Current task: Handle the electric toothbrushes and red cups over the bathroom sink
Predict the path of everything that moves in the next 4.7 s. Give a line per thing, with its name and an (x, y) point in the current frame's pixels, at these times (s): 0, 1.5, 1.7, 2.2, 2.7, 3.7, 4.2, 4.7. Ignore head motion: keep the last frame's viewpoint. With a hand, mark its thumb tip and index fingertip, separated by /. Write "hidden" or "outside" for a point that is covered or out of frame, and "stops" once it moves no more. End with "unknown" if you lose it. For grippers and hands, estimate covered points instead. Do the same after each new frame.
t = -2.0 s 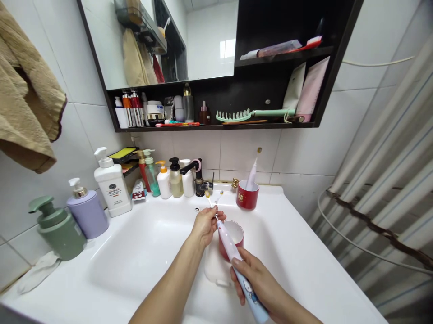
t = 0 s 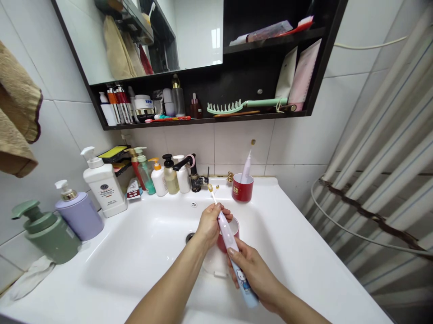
pink-blue electric toothbrush with cartoon print: (234, 255) (279, 181) (275, 177) (275, 175) (273, 178) stops
plain pink-blue electric toothbrush: (246, 172) (246, 172) (246, 172) (246, 177) (228, 217) (236, 229) (227, 242) (224, 246)
red cup with gold ornament: (230, 237) (282, 208) (278, 199) (270, 194) stops
red cup with gold ornament and lettering: (242, 188) (242, 188) (242, 188) (245, 193) (228, 238) (224, 235) stops
toothbrush head with yellow bristles: (212, 193) (285, 150) (282, 149) stops
toothbrush head with tan bristles: (252, 148) (252, 148) (252, 148) (253, 150) (233, 183) (210, 182) (198, 197) (196, 196)
left hand: (223, 203)/(224, 209) (278, 202)/(280, 204) (274, 193)/(278, 195) (242, 195)/(242, 193) (221, 242)/(224, 240) (212, 198)/(216, 197) (205, 205)/(207, 205) (202, 205)/(204, 205)
right hand: (229, 248)/(225, 249) (276, 180)/(271, 181) (271, 176)/(268, 175) (273, 174)/(271, 174) (230, 220)/(230, 213) (227, 218)/(222, 212) (225, 243)/(224, 251) (223, 240)/(219, 251)

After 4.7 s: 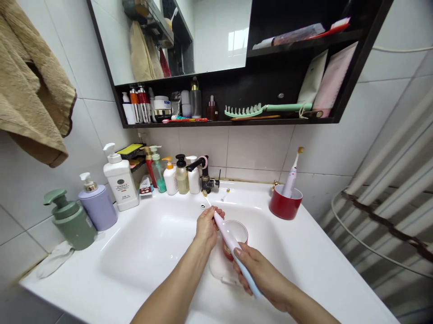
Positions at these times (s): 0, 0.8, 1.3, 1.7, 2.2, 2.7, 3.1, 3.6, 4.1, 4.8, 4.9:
plain pink-blue electric toothbrush: (235, 252) (236, 250) (235, 247) (234, 247) (234, 253) (253, 239) (253, 232) (255, 240) (237, 258) stops
toothbrush head with grayish bristles: (226, 193) (226, 193) (226, 193) (226, 193) (226, 193) (226, 193) (226, 191) (225, 186) (204, 198) (209, 192) (209, 192)
toothbrush head with tan bristles: (208, 198) (206, 201) (204, 200) (204, 200) (204, 201) (224, 198) (236, 196) stops
left hand: (214, 207)/(216, 208) (214, 208)/(214, 208) (212, 208)/(214, 209) (212, 208)/(213, 209) (209, 207)/(211, 208) (232, 199)/(229, 201) (235, 197)/(232, 196) (224, 196)/(223, 194) (213, 202)/(211, 203) (214, 199)/(219, 202) (216, 199)/(219, 203)
right hand: (236, 247)/(231, 257) (235, 249)/(232, 257) (235, 251)/(233, 256) (234, 251)/(234, 259) (236, 253)/(234, 264) (247, 242)/(241, 230) (247, 242)/(242, 232) (250, 239)/(241, 236) (235, 256)/(229, 253) (236, 250)/(232, 260) (235, 253)/(233, 258)

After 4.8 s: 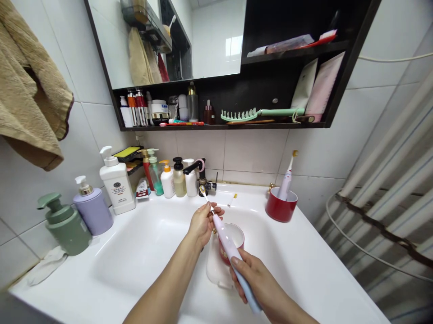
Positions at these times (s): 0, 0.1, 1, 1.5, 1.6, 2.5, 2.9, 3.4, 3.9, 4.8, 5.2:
pink-blue electric toothbrush with cartoon print: (284, 189) (284, 189) (284, 189) (284, 189) (284, 189) (284, 189) (284, 189) (284, 189) (284, 189) (295, 203) (242, 234)
plain pink-blue electric toothbrush: (235, 260) (234, 259) (236, 257) (236, 261) (236, 262) (243, 207) (253, 179) stops
red cup with gold ornament: (281, 205) (281, 205) (281, 205) (281, 205) (281, 205) (281, 205) (281, 205) (281, 205) (283, 210) (289, 222) (242, 252)
red cup with gold ornament and lettering: (232, 243) (232, 243) (232, 243) (232, 243) (232, 243) (246, 231) (253, 199) stops
toothbrush head with yellow bristles: (293, 158) (293, 158) (293, 158) (293, 158) (293, 158) (293, 158) (293, 158) (293, 158) (293, 158) (299, 164) (239, 186)
toothbrush head with grayish bristles: (205, 195) (206, 195) (211, 197) (214, 196) (216, 196) (243, 174) (256, 156) stops
left hand: (210, 203)/(215, 205) (212, 203)/(215, 206) (219, 207)/(221, 211) (222, 207)/(223, 211) (224, 206)/(225, 211) (243, 231)/(246, 232) (250, 198)/(254, 198) (248, 187)/(246, 174) (267, 176)/(259, 165) (256, 202)/(256, 212) (241, 208)/(243, 205)
right hand: (232, 254)/(227, 264) (230, 256)/(228, 262) (232, 254)/(229, 258) (233, 252)/(229, 261) (233, 252)/(227, 263) (241, 203)/(239, 208) (251, 179)/(251, 178) (258, 175)/(263, 166) (284, 176)/(278, 165) (289, 221)/(291, 224) (244, 254)/(244, 253)

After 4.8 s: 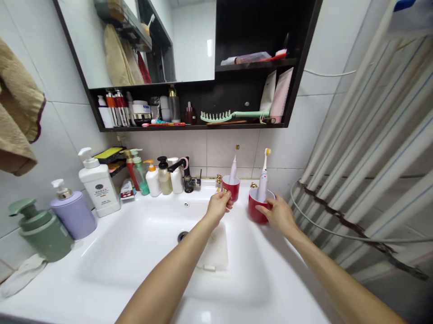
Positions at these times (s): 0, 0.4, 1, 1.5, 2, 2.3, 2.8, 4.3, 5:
pink-blue electric toothbrush with cartoon print: (262, 190) (221, 219) (205, 221) (212, 236) (211, 234) (211, 235) (219, 231) (212, 239) (212, 241)
red cup with gold ornament: (260, 207) (222, 236) (215, 227) stops
toothbrush head with yellow bristles: (267, 157) (219, 179) (184, 180) (188, 195) (186, 195) (185, 197) hidden (205, 190) (205, 190)
toothbrush head with tan bristles: (212, 190) (212, 190) (212, 190) (212, 190) (212, 190) (212, 190) (212, 190) (182, 194) (187, 193)
left hand: (231, 191)/(232, 200) (220, 198)/(222, 195) (193, 196)/(195, 196) (195, 200)/(195, 201) (192, 202)/(193, 201) (193, 203)/(193, 202) (203, 195)/(203, 196) (190, 200)/(189, 202) (196, 201)/(195, 203)
right hand: (258, 205)/(260, 208) (223, 236)/(223, 235) (222, 222)/(218, 216) (213, 239)/(212, 247) (211, 241)/(210, 245) (213, 241)/(212, 245) (218, 235)/(216, 241) (212, 242)/(210, 245) (210, 243)/(211, 248)

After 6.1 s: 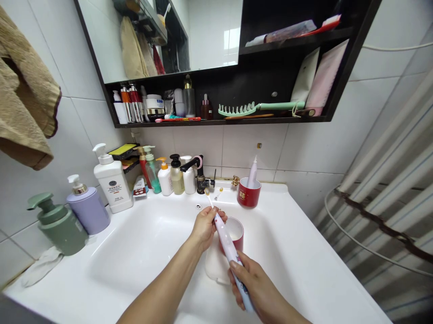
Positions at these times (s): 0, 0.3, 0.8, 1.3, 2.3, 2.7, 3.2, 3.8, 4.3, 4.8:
pink-blue electric toothbrush with cartoon print: (232, 257) (231, 256) (236, 261) (234, 218) (287, 181) (281, 180) stops
red cup with gold ornament: (233, 236) (233, 236) (233, 236) (236, 247) (288, 205) (284, 199) stops
toothbrush head with tan bristles: (210, 198) (209, 196) (221, 194) (231, 179) (286, 154) (280, 153) stops
left hand: (218, 207)/(218, 211) (219, 206)/(219, 209) (227, 209)/(230, 212) (231, 245)/(236, 241) (284, 201)/(286, 201) (268, 191)/(263, 175) (269, 187)/(238, 159) (236, 170)/(247, 191) (247, 197)/(245, 200) (245, 191)/(242, 188)
right hand: (229, 257)/(229, 267) (229, 260)/(225, 250) (231, 247)/(227, 255) (229, 211)/(229, 215) (279, 181)/(277, 181) (291, 176)/(297, 166) (269, 184)/(274, 161) (262, 174)/(255, 192) (249, 193)/(254, 183) (252, 194)/(251, 190)

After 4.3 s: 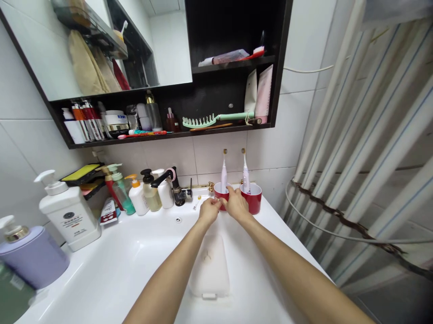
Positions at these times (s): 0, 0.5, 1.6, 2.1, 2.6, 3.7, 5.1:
plain pink-blue electric toothbrush: (224, 180) (224, 179) (209, 247) (207, 254) (207, 259) (212, 262) (208, 269)
red cup with gold ornament and lettering: (222, 196) (222, 196) (208, 244) stops
toothbrush head with yellow bristles: (198, 202) (198, 202) (198, 202) (198, 202) (198, 202) (198, 202) (177, 204)
toothbrush head with grayish bristles: (225, 157) (225, 156) (176, 198) (180, 209) (177, 211) hidden (196, 206)
left hand: (221, 202)/(219, 205) (218, 197)/(215, 194) (188, 214)/(190, 211) (186, 217)/(189, 218) (184, 217)/(186, 218) (195, 205)/(197, 209) (183, 215)/(181, 216)
right hand: (222, 198)/(226, 188) (224, 198)/(224, 195) (212, 244)/(206, 238) (205, 264)/(203, 265) (206, 266)/(202, 266) (211, 266)/(208, 272) (202, 272)/(199, 269)

